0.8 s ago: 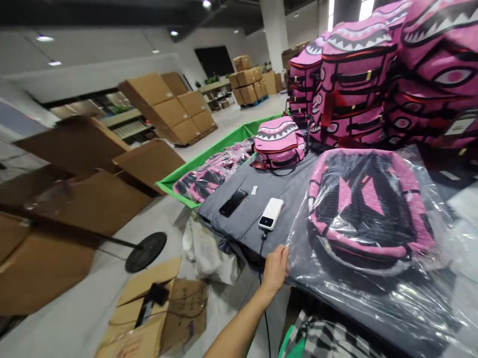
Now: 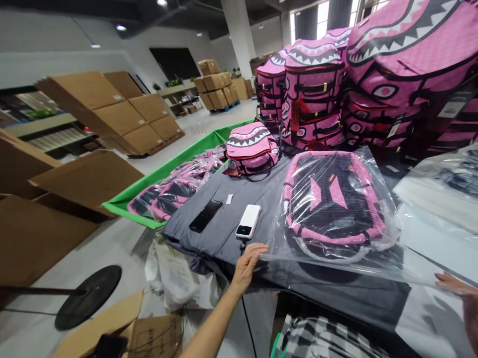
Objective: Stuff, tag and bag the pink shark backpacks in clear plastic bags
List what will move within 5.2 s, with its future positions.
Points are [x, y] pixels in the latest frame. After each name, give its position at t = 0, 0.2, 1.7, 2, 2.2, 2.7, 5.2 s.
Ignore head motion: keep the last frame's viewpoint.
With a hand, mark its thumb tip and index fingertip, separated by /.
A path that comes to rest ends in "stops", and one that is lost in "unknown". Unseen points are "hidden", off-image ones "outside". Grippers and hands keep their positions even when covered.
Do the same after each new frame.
left hand: [258, 254]/[267, 254] [259, 244]/[266, 253] [320, 245]/[314, 248] [319, 245]/[313, 248] [319, 244]/[313, 248] [320, 245]/[314, 248] [297, 238]/[294, 242]

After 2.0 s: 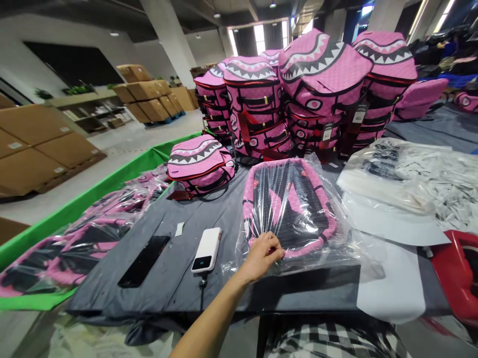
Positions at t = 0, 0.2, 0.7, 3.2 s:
left hand: [284, 251]/[278, 256] [284, 251]/[278, 257] [284, 251]/[280, 255] [262, 251]/[259, 256]

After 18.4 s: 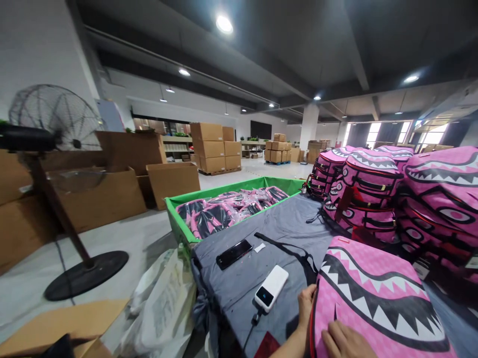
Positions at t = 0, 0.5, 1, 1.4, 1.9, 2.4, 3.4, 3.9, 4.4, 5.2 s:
pink shark backpack: [377, 310] [393, 346] outside [392, 356] [407, 355] outside [385, 321] [405, 352] [410, 352] [404, 337]
left hand: [326, 296]/[321, 304] [330, 303]/[328, 312] [314, 318]/[309, 332] outside outside outside outside outside outside outside
right hand: [335, 332]/[325, 335] [333, 333]/[335, 341] [321, 289]/[324, 294] [333, 292]/[330, 289] outside outside outside outside outside outside

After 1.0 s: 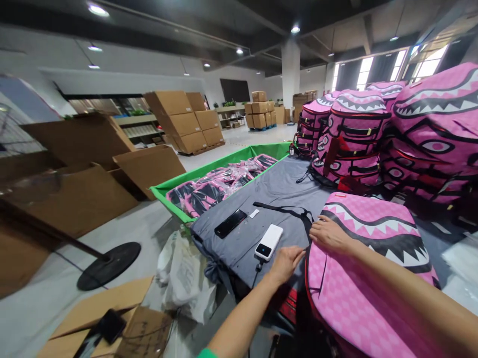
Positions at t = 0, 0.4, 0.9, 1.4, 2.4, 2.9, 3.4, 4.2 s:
pink shark backpack: [367, 271] [366, 270] [377, 267] [381, 283] [363, 247] [377, 264] [380, 265] [376, 256]
left hand: [304, 257]/[301, 267] outside outside/[409, 335] outside/[398, 341] [414, 338]/[407, 332] outside/[413, 345] [386, 324]/[392, 323] [385, 325]/[360, 332]
right hand: [310, 234]/[313, 238] [319, 235]/[317, 234] outside/[424, 355] outside/[474, 338] [419, 335]/[407, 331] [375, 340]/[362, 341] [382, 356]/outside [443, 339]/[434, 330]

